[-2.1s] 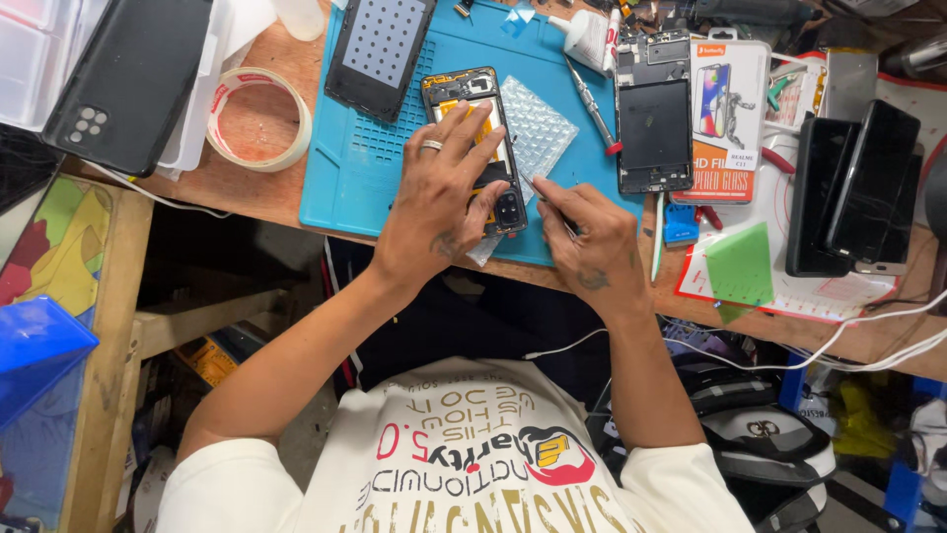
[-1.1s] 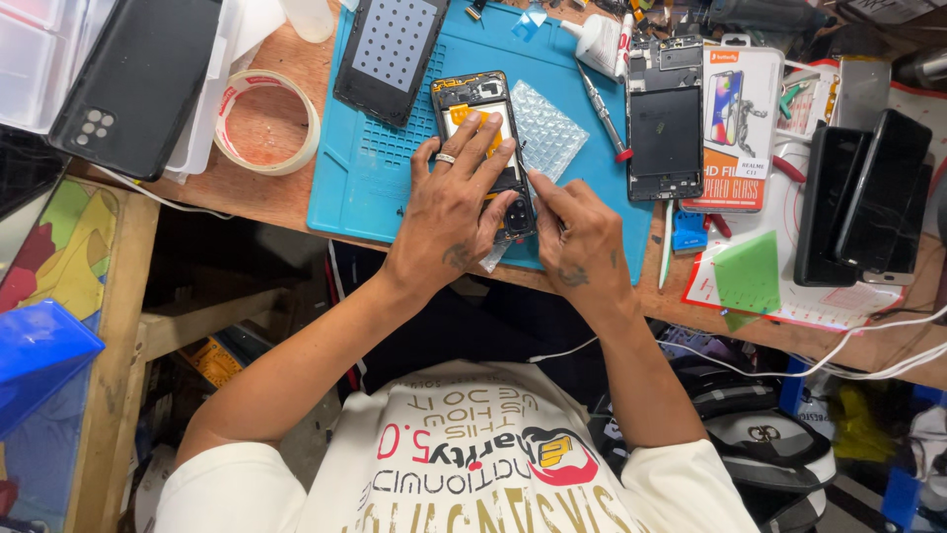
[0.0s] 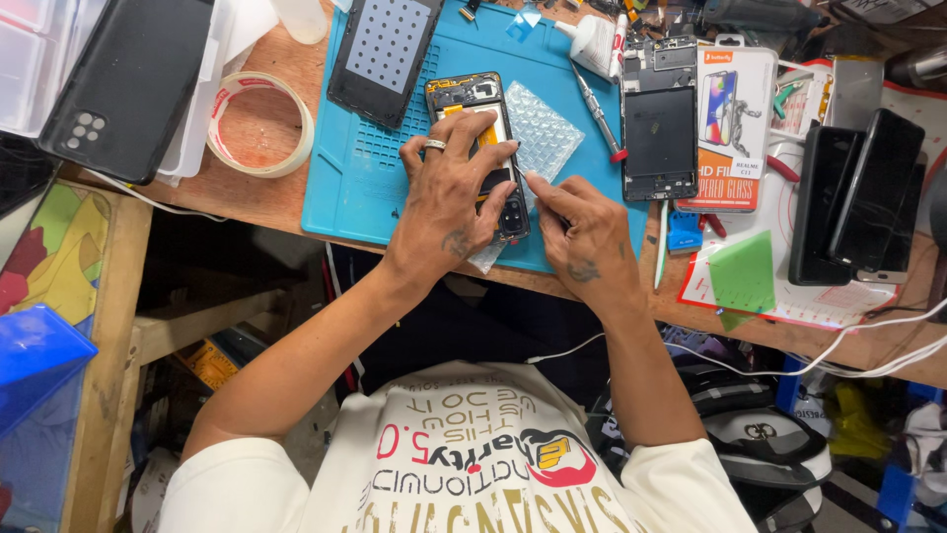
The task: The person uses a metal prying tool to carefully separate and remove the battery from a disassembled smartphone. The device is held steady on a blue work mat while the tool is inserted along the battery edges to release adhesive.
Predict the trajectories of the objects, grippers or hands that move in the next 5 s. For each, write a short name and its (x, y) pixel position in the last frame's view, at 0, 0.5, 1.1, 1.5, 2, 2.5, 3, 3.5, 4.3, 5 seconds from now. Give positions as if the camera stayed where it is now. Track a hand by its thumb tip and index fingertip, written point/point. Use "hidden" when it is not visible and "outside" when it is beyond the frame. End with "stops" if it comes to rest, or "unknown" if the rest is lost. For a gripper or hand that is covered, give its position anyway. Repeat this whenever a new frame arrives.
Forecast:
thin metal prying tool: (546, 204) (548, 197) (551, 189) (554, 189) (549, 187) (543, 183) (549, 184) (552, 183) (549, 199) (544, 194)
left hand: (513, 196)/(514, 152) (510, 195)/(508, 138) (517, 170)/(511, 171) (500, 175)/(511, 158) (520, 145)/(513, 148) (518, 146)/(513, 149) (499, 150)/(520, 139) (519, 162)/(514, 158) (516, 143)/(506, 145) (514, 146)/(506, 146)
right hand: (539, 205)/(528, 174) (538, 201)/(535, 165) (546, 205)/(546, 172) (549, 206)/(548, 173) (551, 197)/(545, 171) (543, 193)/(535, 166) (544, 183)/(536, 165) (544, 183)/(537, 165) (541, 203)/(535, 183) (534, 196)/(532, 175)

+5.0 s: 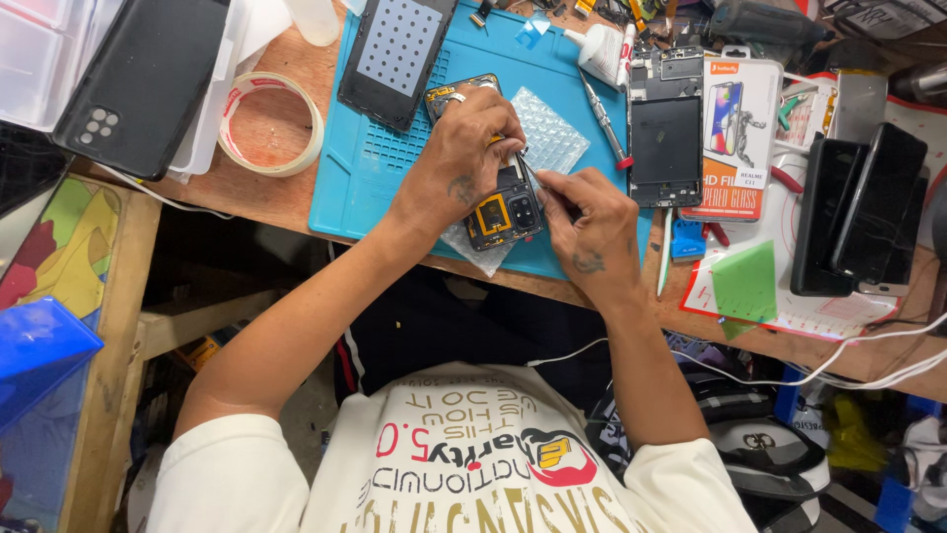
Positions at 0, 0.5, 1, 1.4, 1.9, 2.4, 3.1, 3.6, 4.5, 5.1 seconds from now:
thin metal prying tool: (550, 191) (549, 183) (557, 181) (559, 181) (564, 178) (569, 174) (548, 188) (545, 185) (549, 195) (548, 186)
left hand: (522, 142)/(514, 142) (523, 155)/(522, 150) (527, 148)/(514, 151) (526, 142)/(515, 145) (499, 114)/(486, 135) (400, 222)/(376, 218) (484, 159)/(483, 112) (499, 144)/(487, 88) (507, 157)/(497, 99) (510, 158)/(502, 104)
right hand: (541, 193)/(539, 172) (543, 190)/(544, 166) (553, 192)/(556, 170) (556, 193)/(561, 170) (562, 188)/(566, 167) (565, 186)/(571, 166) (538, 195)/(533, 162) (535, 188)/(524, 156) (539, 202)/(531, 166) (540, 188)/(533, 156)

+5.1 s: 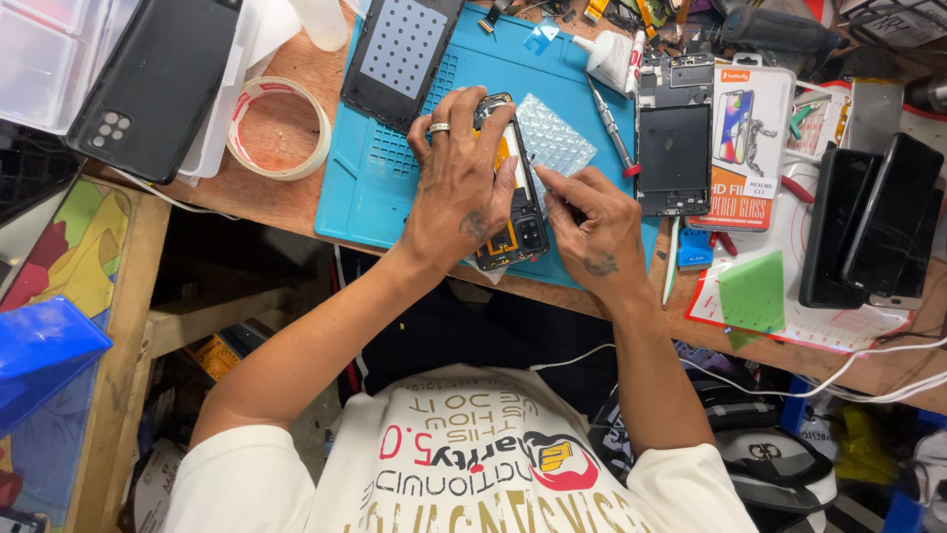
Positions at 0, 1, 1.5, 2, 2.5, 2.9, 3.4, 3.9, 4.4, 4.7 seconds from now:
left hand: (517, 165)/(510, 111) (514, 162)/(517, 112) (513, 165)/(518, 109) (515, 163)/(520, 109) (516, 169)/(519, 109) (514, 170)/(518, 111) (515, 170)/(519, 111) (515, 169)/(516, 112) (540, 189)/(540, 165) (542, 178)/(529, 173)
right hand: (547, 196)/(540, 163) (547, 205)/(536, 168) (549, 209)/(535, 171) (543, 194)/(533, 161) (549, 206)/(537, 172) (545, 202)/(536, 165) (546, 206)/(538, 172) (540, 191)/(534, 157) (560, 197)/(560, 173) (563, 204)/(564, 181)

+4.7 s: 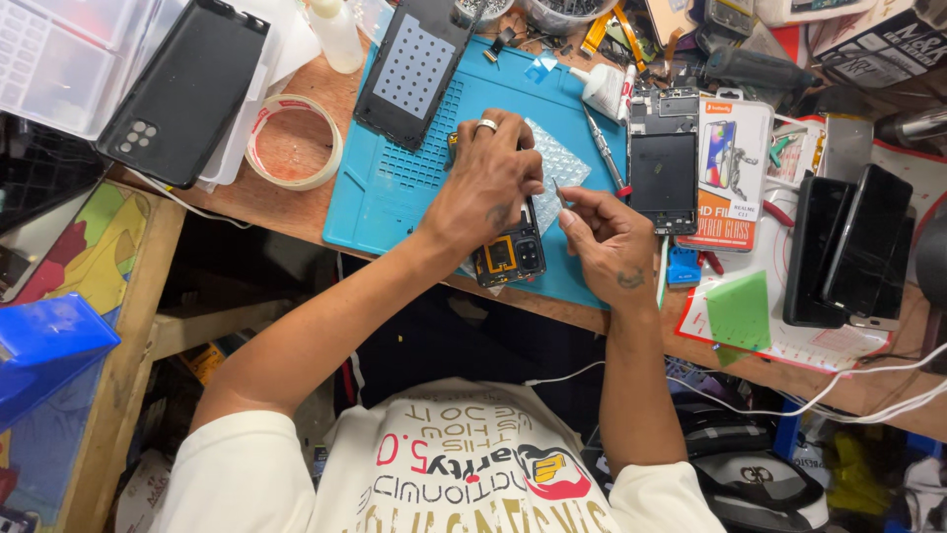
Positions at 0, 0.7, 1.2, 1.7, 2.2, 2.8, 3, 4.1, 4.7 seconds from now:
left hand: (542, 190)/(529, 185) (543, 187)/(532, 177) (542, 186)/(524, 175) (556, 170)/(553, 163) (544, 171)/(541, 179) (497, 129)/(473, 158) (488, 135)/(493, 117) (505, 162)/(508, 120) (522, 177)/(510, 125)
right hand: (561, 215)/(562, 193) (560, 213)/(561, 191) (558, 213)/(558, 190) (564, 210)/(561, 187) (563, 217)/(554, 200) (554, 209)/(559, 188) (552, 208)/(558, 185) (553, 203)/(558, 183) (547, 222)/(542, 193)

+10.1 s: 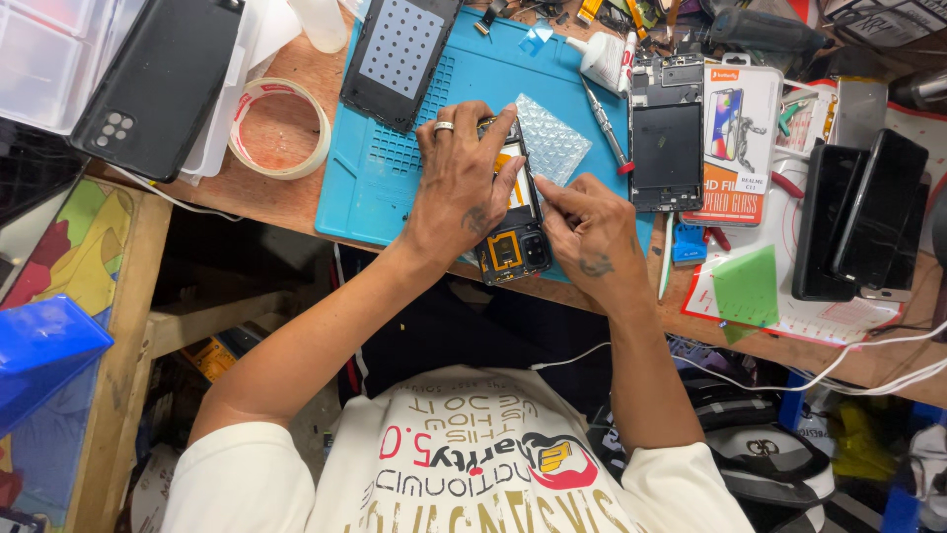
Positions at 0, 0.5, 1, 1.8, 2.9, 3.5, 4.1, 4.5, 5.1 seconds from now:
left hand: (520, 164)/(510, 110) (519, 161)/(509, 107) (519, 162)/(508, 109) (520, 161)/(509, 107) (530, 202)/(530, 196) (455, 243)/(460, 224) (501, 166)/(505, 122) stops
right hand: (545, 206)/(536, 176) (540, 199)/(536, 168) (543, 207)/(536, 176) (543, 199)/(540, 166) (553, 232)/(543, 200) (557, 202)/(557, 165) (551, 213)/(540, 176) (550, 211)/(534, 172) (545, 200)/(533, 166)

